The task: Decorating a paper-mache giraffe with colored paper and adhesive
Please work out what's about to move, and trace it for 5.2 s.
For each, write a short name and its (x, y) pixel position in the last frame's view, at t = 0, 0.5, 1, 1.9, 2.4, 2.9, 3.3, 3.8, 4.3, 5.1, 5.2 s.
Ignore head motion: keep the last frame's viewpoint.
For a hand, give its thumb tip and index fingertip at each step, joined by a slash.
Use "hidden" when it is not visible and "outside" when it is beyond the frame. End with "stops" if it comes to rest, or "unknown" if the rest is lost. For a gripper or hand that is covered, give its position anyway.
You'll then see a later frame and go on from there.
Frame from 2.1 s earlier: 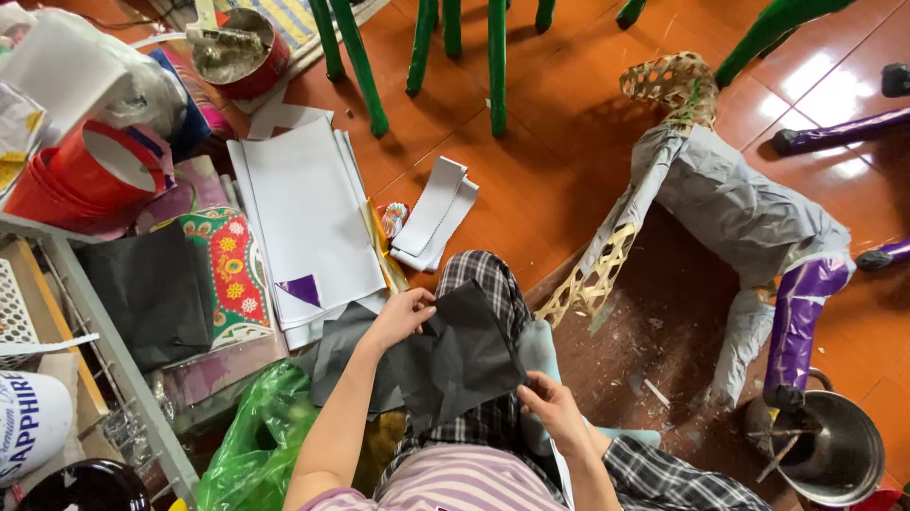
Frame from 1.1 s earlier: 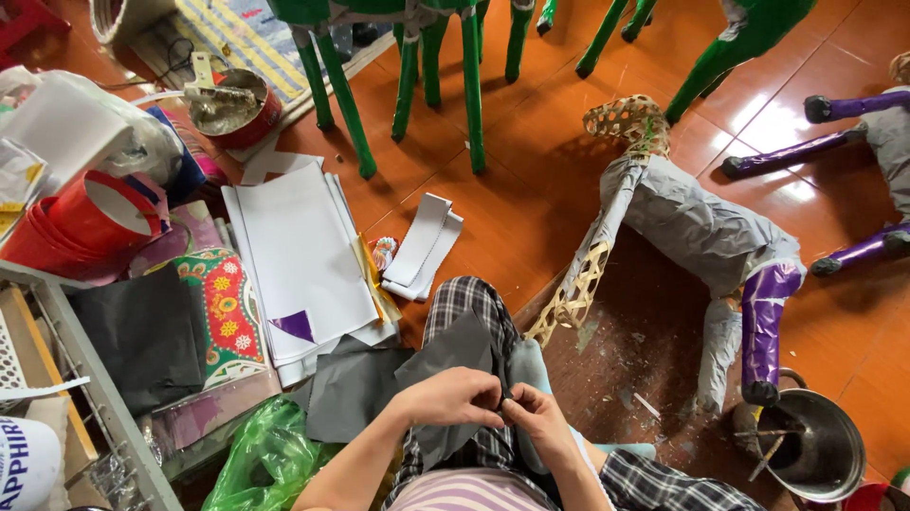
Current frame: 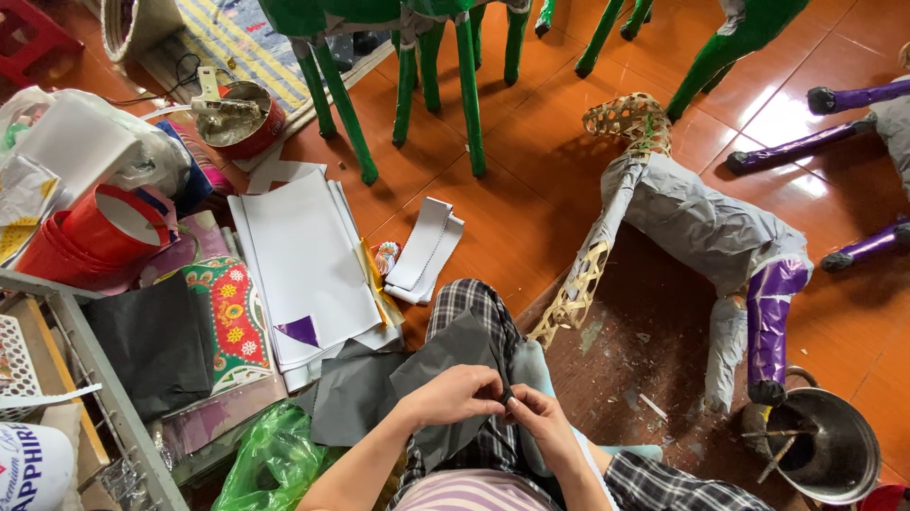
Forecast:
black paper square: (461, 349) (478, 354) (485, 366) (583, 367) (606, 394) (615, 419) (606, 408) (583, 402) (552, 401) (559, 399) (560, 398)
left hand: (502, 410)/(495, 399) (513, 412)/(518, 376) (511, 394)/(526, 381) (333, 364)/(321, 377) (435, 330)/(438, 325) (571, 331)/(579, 323) (564, 336)/(574, 325) (570, 400)/(574, 403) (535, 378)/(544, 387) (504, 389)/(503, 372) (502, 388)/(503, 373)
right hand: (508, 400)/(501, 405) (514, 403)/(512, 412) (522, 404)/(513, 414) (641, 416)/(639, 409) (644, 430)/(646, 421) (667, 438)/(671, 431) (642, 424)/(645, 417) (585, 411)/(596, 382) (590, 425)/(593, 414) (598, 417)/(605, 408) (599, 418)/(607, 410)

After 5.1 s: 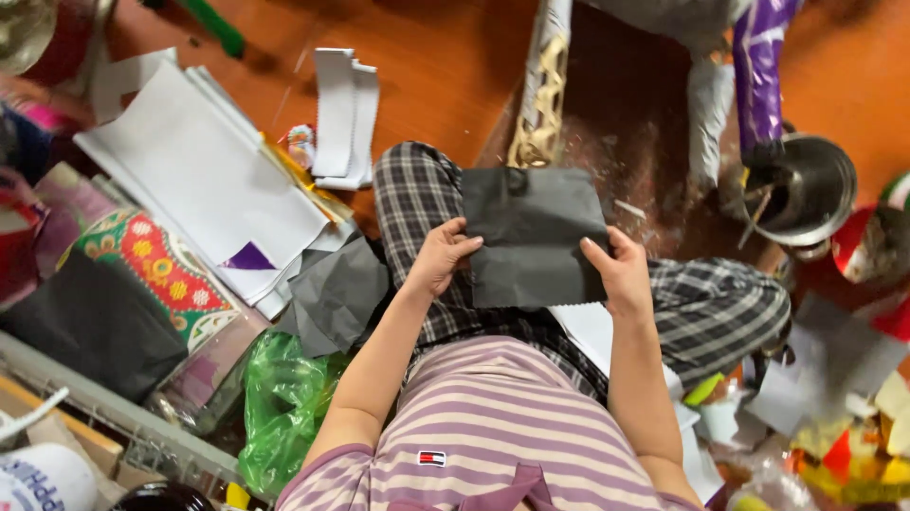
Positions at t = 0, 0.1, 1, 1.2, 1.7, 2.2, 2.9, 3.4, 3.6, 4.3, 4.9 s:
black paper square: (535, 236) (536, 234) (526, 207) (513, 201) (527, 174) (532, 156) (542, 138) (549, 144) (548, 150) stops
left hand: (478, 244)/(471, 227) (476, 243)/(472, 228) (484, 184)/(493, 188) (467, 170)/(491, 180) (478, 150)/(506, 150) (491, 137)/(525, 146) (555, 139)/(546, 153) (567, 104)/(525, 82) (573, 101)/(529, 81) (576, 111)/(528, 79) (577, 114)/(526, 77)
right hand: (577, 241)/(582, 229) (579, 242)/(585, 231) (581, 180)/(580, 167) (546, 189)/(550, 181) (591, 167)/(591, 142) (576, 210)/(548, 181) (568, 130)/(569, 139) (547, 129)/(558, 125) (539, 128)/(547, 128) (551, 117)/(546, 125) (547, 115)/(541, 124)

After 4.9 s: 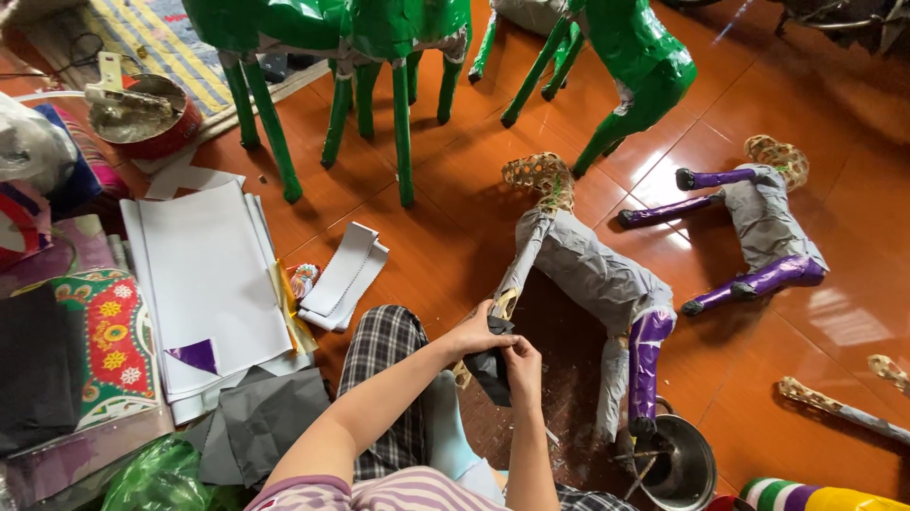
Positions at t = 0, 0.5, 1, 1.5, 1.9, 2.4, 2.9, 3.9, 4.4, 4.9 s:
left hand: (522, 343)/(495, 303) (516, 347)/(496, 306) (516, 343)/(504, 311) (517, 349)/(501, 314) (515, 347)/(505, 318) (521, 337)/(501, 314) (516, 339)/(496, 312) (512, 320)/(502, 326) (514, 329)/(501, 333) (512, 331)/(504, 333)
right hand: (501, 334)/(496, 338) (512, 357)/(508, 350) (534, 399)/(538, 387) (474, 406)/(502, 375) (505, 361)/(511, 349) (501, 361)/(525, 344) (499, 349)/(498, 341) (500, 500)/(517, 478) unknown

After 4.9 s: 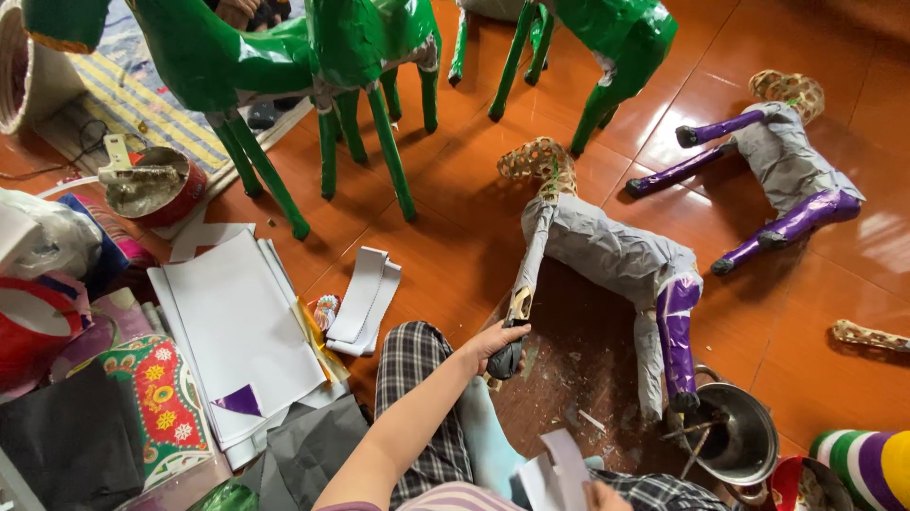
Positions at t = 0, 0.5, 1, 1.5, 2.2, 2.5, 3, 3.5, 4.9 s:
purple paper strip with white back: (566, 468) (740, 446) (738, 427) (686, 468) (685, 461) (677, 468) (690, 477) (576, 359) (503, 338)
left hand: (530, 326)/(523, 329) (526, 326)/(521, 326) (518, 334)/(512, 336) (520, 331)/(525, 329) (515, 331)/(518, 327) (519, 332)/(521, 328) (525, 331)/(518, 331) (515, 307)/(515, 316) (505, 347)/(491, 330)
right hand: (581, 481)/(589, 489) (763, 450)/(771, 451) (764, 401)/(768, 407) (683, 411)/(692, 410) (694, 427)/(682, 408) (707, 416)/(709, 404) (702, 433)/(691, 414) (592, 333)/(596, 312) (498, 352)/(496, 338)

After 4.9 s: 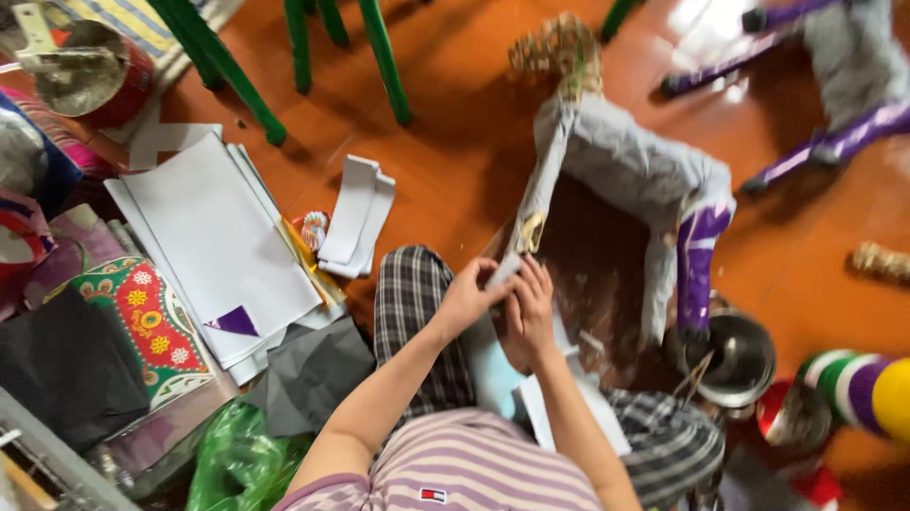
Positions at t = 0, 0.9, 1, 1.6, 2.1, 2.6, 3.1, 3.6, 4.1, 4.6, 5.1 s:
gray paper-mache animal with woven head: (637, 163) (637, 163) (637, 163) (637, 163) (639, 170) (641, 166) (639, 169) (654, 182) stops
purple paper strip with white back: (512, 277) (531, 286) (534, 286) (540, 282) (547, 286) (541, 290) (518, 279) (503, 267) (499, 267) (483, 207) (580, 267)
left hand: (515, 287)/(499, 266) (490, 271)/(486, 248) (490, 271)/(486, 248) (494, 280)/(501, 255) (533, 282)/(518, 271) (535, 298)/(520, 274) (531, 274)/(515, 260) (528, 293)/(503, 240) (503, 303)/(485, 327) (514, 217)/(511, 240) (548, 278)/(520, 238)
right hand: (506, 293)/(505, 277) (553, 298)/(555, 313) (555, 295)/(560, 317) (553, 293)/(546, 299) (550, 297)/(543, 300) (552, 310)/(550, 324) (513, 250)/(507, 260) (515, 259)/(511, 258) (515, 254)/(511, 260) (514, 280)/(566, 247) (562, 275)/(551, 277)

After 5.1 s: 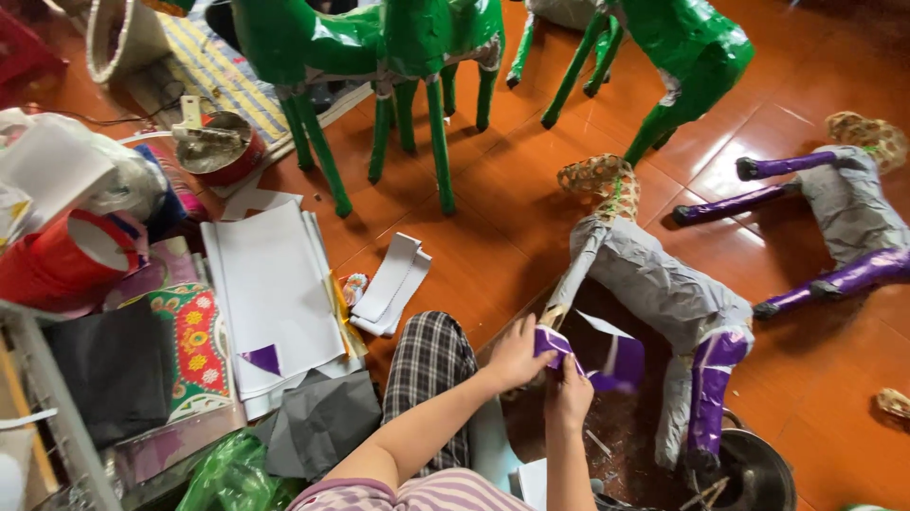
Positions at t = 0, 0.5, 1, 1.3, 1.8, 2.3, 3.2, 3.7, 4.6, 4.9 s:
gray paper-mache animal with woven head: (661, 284) (660, 282) (657, 283) (654, 284) (667, 300) (668, 296) (667, 303) (669, 303) (661, 303) (658, 304)
purple paper strip with white back: (586, 349) (557, 351) (573, 369) (573, 372) (526, 345) (582, 297) (579, 367) (533, 337) (570, 341) (564, 343)
left hand: (554, 351)/(532, 313) (563, 365)/(547, 350) (546, 362)/(532, 346) (540, 368)/(533, 352) (557, 375)/(538, 318) (627, 352)/(659, 331) (555, 354)/(544, 329) (552, 368)/(533, 315) (560, 338)/(542, 316) (550, 344)/(537, 317)
right hand: (569, 355)/(559, 357) (561, 354)/(558, 357) (596, 409)/(586, 414) (544, 343)/(544, 337) (537, 328)/(534, 340) (536, 355)/(550, 348) (553, 333)/(541, 335) (552, 315)/(540, 324) (557, 336)/(550, 350) (553, 353)/(540, 363)

